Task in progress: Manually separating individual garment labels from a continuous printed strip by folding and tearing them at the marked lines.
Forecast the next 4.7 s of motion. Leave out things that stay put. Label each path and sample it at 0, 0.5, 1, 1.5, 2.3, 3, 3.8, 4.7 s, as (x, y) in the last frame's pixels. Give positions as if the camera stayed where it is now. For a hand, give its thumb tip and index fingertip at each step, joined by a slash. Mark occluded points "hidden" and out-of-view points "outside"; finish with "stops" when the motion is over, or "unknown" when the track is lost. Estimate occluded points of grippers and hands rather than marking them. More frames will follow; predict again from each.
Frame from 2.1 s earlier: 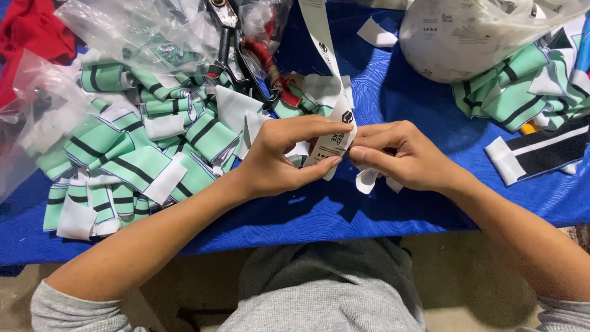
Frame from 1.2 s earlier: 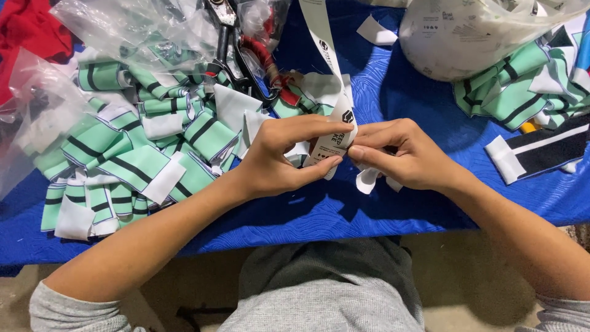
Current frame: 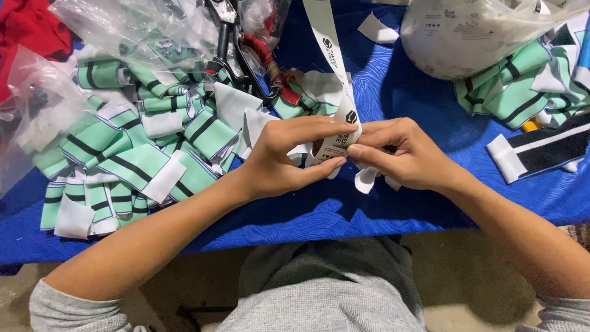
white printed label strip: (346, 88) (346, 88) (347, 88) (348, 89) (348, 90) (307, 53) (323, 52) (310, 60)
thread snips wrapped in white cloth: (371, 166) (370, 166) (369, 166) (369, 167) (369, 167) (378, 103) (388, 104) (388, 104)
short white garment label: hidden hidden hidden hidden hidden (316, 123) outside hidden
left hand: (343, 160)/(356, 127) (343, 161)/(355, 126) (343, 162)/(357, 128) (344, 162)/(358, 129) (345, 162)/(362, 128) (330, 126)/(316, 72) (339, 143)/(347, 107) (336, 147)/(348, 111)
right hand: (348, 149)/(335, 153) (348, 149)/(335, 153) (344, 149)/(340, 163) (341, 149)/(349, 171) (343, 149)/(355, 173) (352, 132)/(363, 100) outside outside

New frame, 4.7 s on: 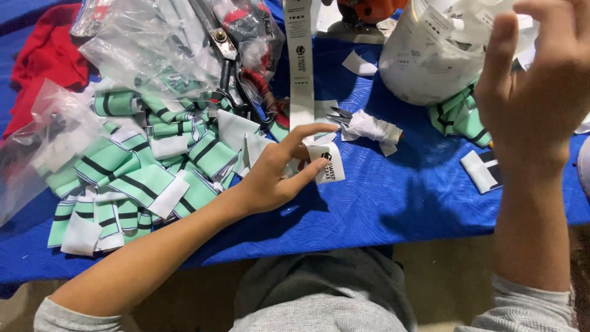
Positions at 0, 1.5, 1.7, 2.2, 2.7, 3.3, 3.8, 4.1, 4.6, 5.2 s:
white printed label strip: (301, 92) (305, 107) (311, 110) (293, 107) (321, 124) (310, 121) (317, 124) (302, 125) (306, 126) (323, 123)
thread snips wrapped in white cloth: (367, 126) (360, 120) (372, 107) (354, 148) (363, 129) (368, 129) (370, 131) (349, 134) (349, 148) (348, 165)
left hand: (325, 165)/(335, 134) (306, 137)/(300, 105) (311, 144)/(303, 107) (292, 122)/(275, 87) (322, 163)/(311, 109) (310, 139)/(301, 110) (322, 151)/(321, 135) (302, 135)/(308, 121) (313, 142)/(318, 121) (321, 161)/(329, 137)
right hand: (503, 23)/(513, 29) (362, 131)/(364, 110) (373, 113)/(370, 107) (330, 169)/(336, 165) (330, 142)/(342, 140) (333, 144)/(344, 143) (334, 143)/(348, 140) (346, 124)/(332, 138) (341, 139)/(324, 133) (335, 158)/(316, 148)

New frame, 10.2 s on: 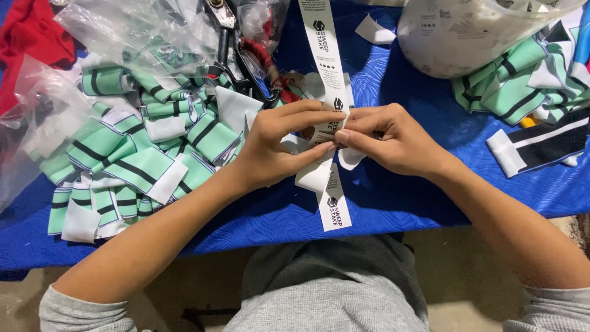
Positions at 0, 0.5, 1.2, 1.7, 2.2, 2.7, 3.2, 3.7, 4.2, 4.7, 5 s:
white printed label strip: (336, 101) (338, 103) (338, 102) (338, 102) (297, 44) (307, 26) (323, 24) stops
thread snips wrapped in white cloth: (353, 148) (352, 149) (352, 149) (352, 149) (366, 97) (383, 97) stops
long white garment label piece: hidden hidden hidden hidden (316, 159) (313, 152) (331, 122) (347, 115) (356, 100) (340, 147) (326, 145)
left hand: (334, 144)/(344, 114) (333, 145)/(345, 114) (332, 145)/(345, 113) (333, 146)/(346, 113) (313, 104)/(305, 65) (304, 99)/(317, 74) (338, 122)/(332, 119) (331, 127)/(335, 127) (339, 133)/(344, 121) (327, 122)/(341, 119) (330, 128)/(343, 97)
right hand: (337, 135)/(321, 132) (336, 135)/(321, 134) (335, 134)/(321, 135) (337, 134)/(322, 137) (345, 115)/(351, 97) (339, 150)/(331, 124) (349, 131)/(344, 105) (377, 81)/(363, 93) (381, 72)/(370, 84) (346, 115)/(344, 95) (343, 129)/(338, 113)

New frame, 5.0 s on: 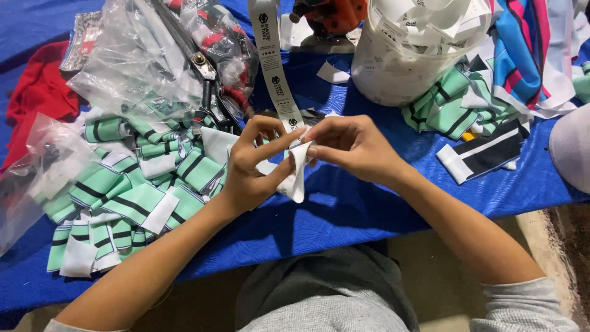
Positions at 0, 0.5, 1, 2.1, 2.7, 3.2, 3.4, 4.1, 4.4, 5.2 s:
white printed label strip: (273, 70) (281, 70) (285, 99) (281, 108) (285, 104) (277, 105) (277, 104) (289, 107) (293, 108) (294, 108)
thread snips wrapped in white cloth: (338, 126) (338, 126) (338, 126) (338, 122) (336, 123) (335, 137) (336, 145) (335, 160) (331, 162) (330, 164)
long white garment label piece: (295, 168) (472, 34) hidden hidden hidden hidden hidden hidden hidden hidden
left hand: (297, 153)/(303, 128) (300, 159)/(307, 140) (305, 190)/(314, 186) (302, 166)/(293, 124) (294, 147)/(295, 118) (286, 138)/(289, 127) (286, 141)/(290, 125) (297, 154)/(298, 129) (299, 158)/(300, 130) (301, 158)/(302, 128)
right hand: (308, 153)/(302, 141) (465, 21)/(459, 18) (405, 14)/(457, 63) (320, 138)/(330, 131) (307, 137)/(310, 137) (330, 117)/(328, 146) (334, 130)/(321, 152) (325, 148)/(308, 142) (317, 152)/(304, 156) (316, 152)/(302, 156)

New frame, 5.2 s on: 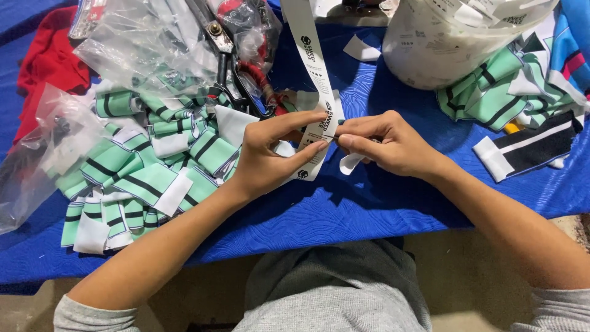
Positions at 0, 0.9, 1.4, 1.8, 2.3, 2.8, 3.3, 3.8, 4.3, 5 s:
white printed label strip: (324, 88) (325, 89) (326, 91) (328, 91) (328, 93) (328, 95) (330, 95) (329, 95) (317, 84) (318, 76)
thread snips wrapped in white cloth: (356, 152) (356, 152) (353, 153) (351, 153) (350, 153) (349, 153) (348, 153) (348, 152) (353, 133) (353, 133)
short white garment label: hidden hidden hidden hidden hidden hidden hidden hidden (317, 154) (495, 7)
left hand: (323, 145)/(327, 111) (324, 145)/(329, 113) (326, 145)/(331, 114) (327, 146)/(332, 116) (328, 147)/(331, 115) (329, 148)/(332, 115) (330, 148)/(333, 116) (330, 147)/(332, 113) (325, 144)/(319, 112) (337, 179)/(346, 144)
right hand: (340, 138)/(324, 142) (339, 139)/(326, 146) (340, 138)/(325, 141) (340, 137)/(323, 136) (336, 136)/(321, 135) (334, 136)/(321, 138) (334, 136)/(322, 142) (337, 135)/(325, 142) (327, 149)/(336, 139) (509, 23)/(500, 22)

